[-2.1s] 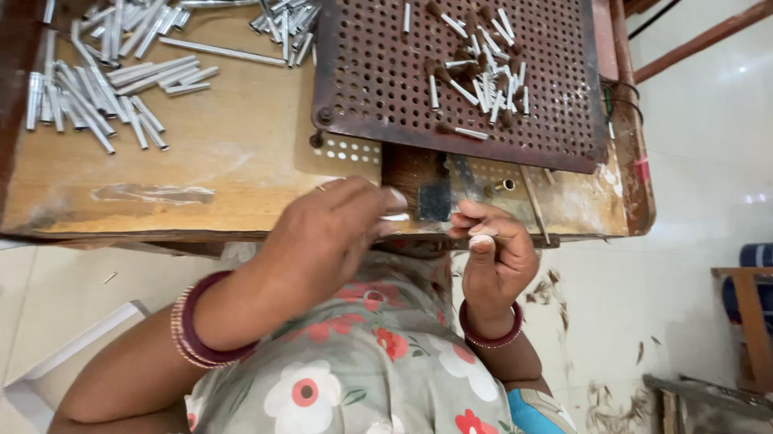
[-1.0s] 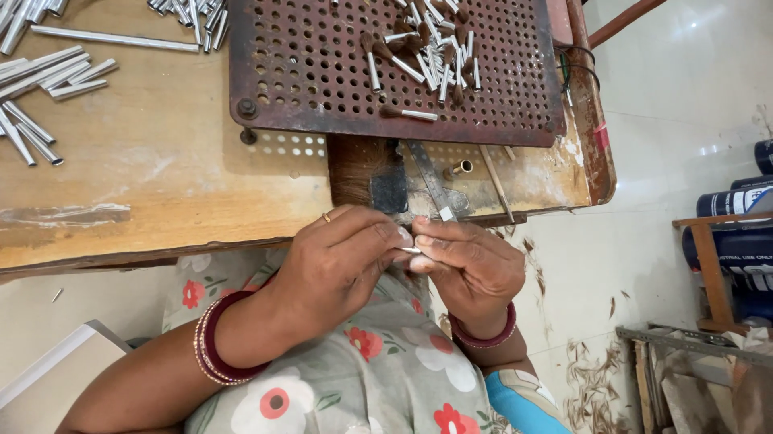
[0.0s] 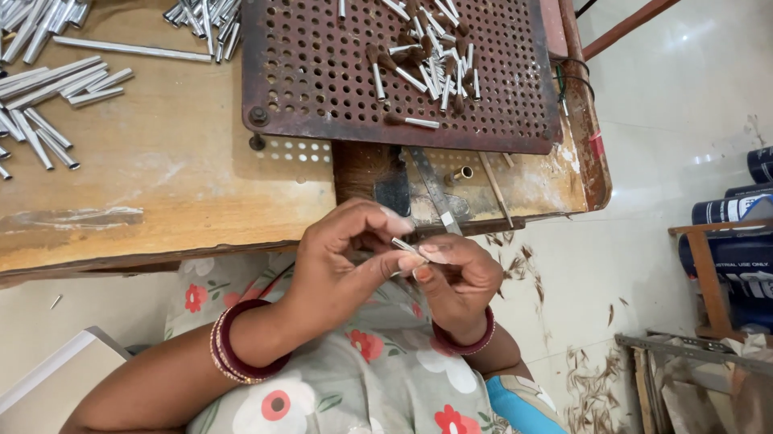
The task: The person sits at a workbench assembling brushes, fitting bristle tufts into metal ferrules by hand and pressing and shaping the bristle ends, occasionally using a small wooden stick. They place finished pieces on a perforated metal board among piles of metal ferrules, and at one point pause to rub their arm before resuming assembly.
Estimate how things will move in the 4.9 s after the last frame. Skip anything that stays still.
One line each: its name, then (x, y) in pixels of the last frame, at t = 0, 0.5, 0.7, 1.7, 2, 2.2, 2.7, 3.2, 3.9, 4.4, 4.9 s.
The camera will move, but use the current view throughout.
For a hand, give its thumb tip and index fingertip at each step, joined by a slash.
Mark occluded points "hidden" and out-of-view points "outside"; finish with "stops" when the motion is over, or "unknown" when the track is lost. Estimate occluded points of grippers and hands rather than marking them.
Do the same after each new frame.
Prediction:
short silver metal ferrule: (406, 247) (354, 191) (346, 188) (393, 228) (414, 255) (416, 259) (418, 267) (428, 265) (460, 259) (439, 278) hidden
thin wooden stick: (496, 190) (512, 188) (488, 244) (495, 190) (493, 196) stops
brown bristle tuft: hidden hidden hidden (381, 217) (402, 245) (405, 246) (412, 249) (418, 251) (453, 245) (442, 251) hidden
left hand: (406, 258)/(404, 238) (362, 208)/(361, 205) (352, 202)/(357, 195) (398, 237)/(397, 233) (414, 265)/(405, 251) (398, 248)/(401, 243) (397, 254)/(403, 249) (418, 274)/(414, 262) (414, 298)/(410, 268) (443, 275)/(434, 274) (357, 195)/(354, 164)
right hand: (425, 273)/(432, 251) (519, 202)/(530, 200) (502, 255)/(510, 246) (499, 203)/(505, 186) (413, 270)/(421, 252) (419, 273)/(427, 252) (423, 284)/(432, 267) (433, 289)/(447, 271) (468, 269)/(469, 261) (433, 292)/(452, 293) (470, 98)/(507, 75)

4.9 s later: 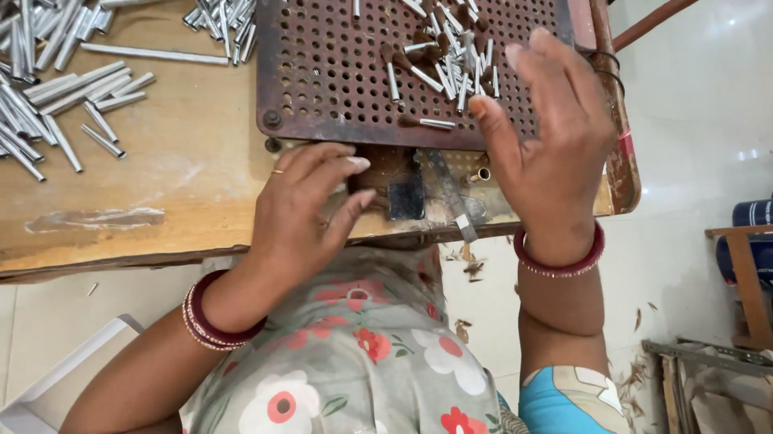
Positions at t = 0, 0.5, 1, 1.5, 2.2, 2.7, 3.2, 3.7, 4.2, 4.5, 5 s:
brown bristle tuft: hidden hidden hidden hidden hidden hidden hidden (394, 185) (412, 224) (444, 228) (453, 230)
left hand: (363, 191)/(359, 160) (366, 214)/(368, 174) (368, 213)/(367, 162) (385, 198)/(373, 148) (347, 183)/(361, 149) (335, 195)/(331, 159) (353, 199)/(349, 169) (356, 194)/(347, 175) (400, 215)/(392, 219) (383, 211)/(378, 221) (446, 235)/(438, 242)
right hand: (476, 90)/(514, 64) (414, 198)/(417, 173) (396, 172)/(401, 166) (489, 240)/(495, 210) (433, 187)/(402, 191) (375, 199)/(382, 167) (366, 187)/(366, 174) (404, 190)/(409, 181) (398, 225)/(412, 202) (448, 231)/(454, 221) (456, 242)/(462, 230)

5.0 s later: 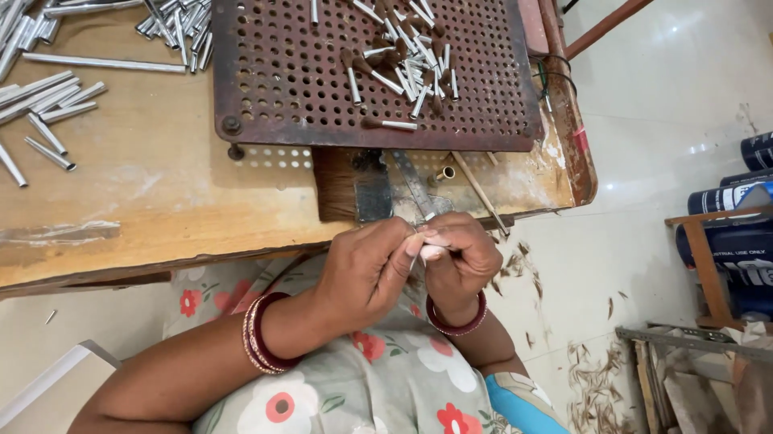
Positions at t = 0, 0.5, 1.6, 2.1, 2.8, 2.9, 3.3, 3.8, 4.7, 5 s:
small brass cup: (446, 174) hidden (441, 181) (456, 186) (455, 175) (459, 178) (453, 176) stops
brown bristle tuft: (424, 236) hidden hidden hidden hidden hidden hidden (470, 162) (429, 229) (426, 234)
left hand: (416, 242)/(409, 249) (441, 186)/(458, 142) (368, 257)/(338, 166) (369, 256)/(334, 161) (311, 184)/(292, 183) (311, 185)/(295, 188) (307, 188)/(291, 180) (351, 205)/(336, 192) (427, 228)/(415, 235) (377, 231)/(360, 228)
right hand: (428, 248)/(434, 235) (466, 173)/(463, 174) (435, 191)/(458, 165) (430, 188)/(448, 182) (435, 181)/(453, 176) (434, 182)/(453, 177) (432, 182)/(452, 176) (463, 171)/(468, 174) (431, 236)/(440, 223) (437, 234)/(442, 222)

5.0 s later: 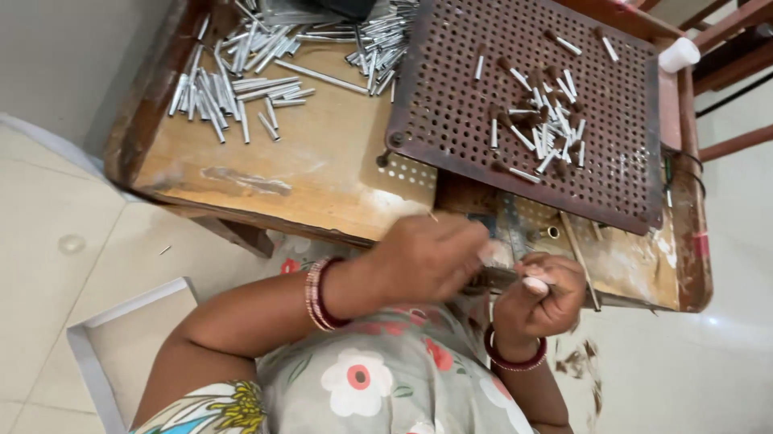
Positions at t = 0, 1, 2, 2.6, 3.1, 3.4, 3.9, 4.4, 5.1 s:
short silver metal ferrule: (289, 102) (507, 290) (510, 276) (500, 272) (491, 267) (495, 267) (451, 212) (463, 225) (492, 259)
thin wooden stick: (580, 259) (580, 259) (580, 259) (580, 259) (580, 259) (580, 259) (568, 282) (512, 277) (592, 262)
brown bristle tuft: (519, 275) (528, 275) hidden (518, 278) hidden hidden hidden hidden (482, 251)
left hand: (483, 254)/(469, 247) (502, 289)/(508, 287) (479, 277)/(496, 260) (488, 278)/(487, 263) (488, 281)/(491, 260) (490, 285)/(490, 282) (449, 223)/(454, 222) (461, 232)/(463, 229) (491, 271)/(496, 261)
right hand: (533, 278)/(537, 270) (545, 285)/(541, 272) (520, 285)/(531, 279) (507, 298)/(526, 263) (503, 299)/(514, 282) (493, 301)/(509, 296) (568, 297)/(580, 293) (523, 298)/(538, 291) (580, 266)/(588, 245)

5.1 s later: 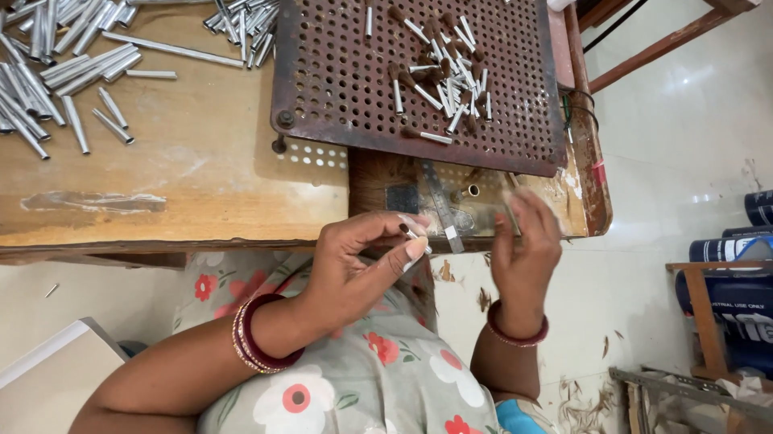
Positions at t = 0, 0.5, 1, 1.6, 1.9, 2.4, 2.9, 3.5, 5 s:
short silver metal ferrule: (413, 236) (428, 264) (421, 270) (432, 267) (469, 267) (465, 262) (443, 275) hidden hidden
brown bristle tuft: (403, 228) hidden hidden (426, 246) (467, 249) (458, 249) (443, 257) hidden hidden
left hand: (416, 247)/(419, 235) (413, 251)/(410, 252) (405, 246)/(405, 252) (431, 275)/(433, 280) (436, 290)/(438, 262) (418, 288)/(420, 269) (444, 277)/(432, 280) (332, 164)/(318, 157) (335, 220)/(361, 168)
right hand: (503, 217)/(507, 196) (429, 277)/(438, 262) (428, 287)/(441, 273) (436, 302)/(448, 288) (469, 272)/(483, 268) (471, 273)/(472, 264) (433, 291)/(444, 288) (598, 121)/(601, 108) (384, 213)/(378, 204)

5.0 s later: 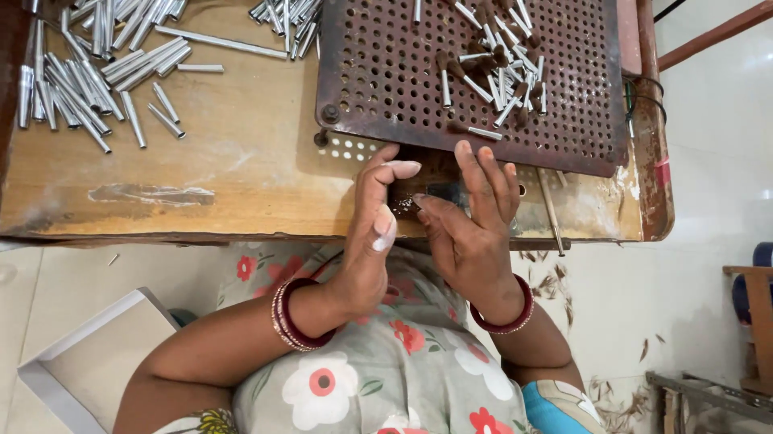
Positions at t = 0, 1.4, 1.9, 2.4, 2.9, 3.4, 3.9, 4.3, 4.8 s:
small brass cup: (518, 190) (518, 190) (518, 190) (522, 192) (526, 194) (529, 195) (533, 199) (526, 196) (523, 192)
brown bristle tuft: (408, 204) (447, 227) (542, 212) hidden hidden hidden hidden hidden hidden
left hand: (382, 221)/(410, 165) (447, 219)/(426, 229) (458, 200)/(447, 199) (511, 204)/(542, 152) (517, 226)/(555, 161) (428, 179)/(417, 157) (397, 167)/(378, 159) stops
right hand: (428, 211)/(423, 201) (457, 234)/(467, 225) (561, 219)/(556, 214) (540, 196)/(536, 196) (501, 235)/(548, 184) (508, 198)/(529, 190) (506, 197)/(530, 194) (498, 197)/(519, 197) (523, 181)/(536, 178)

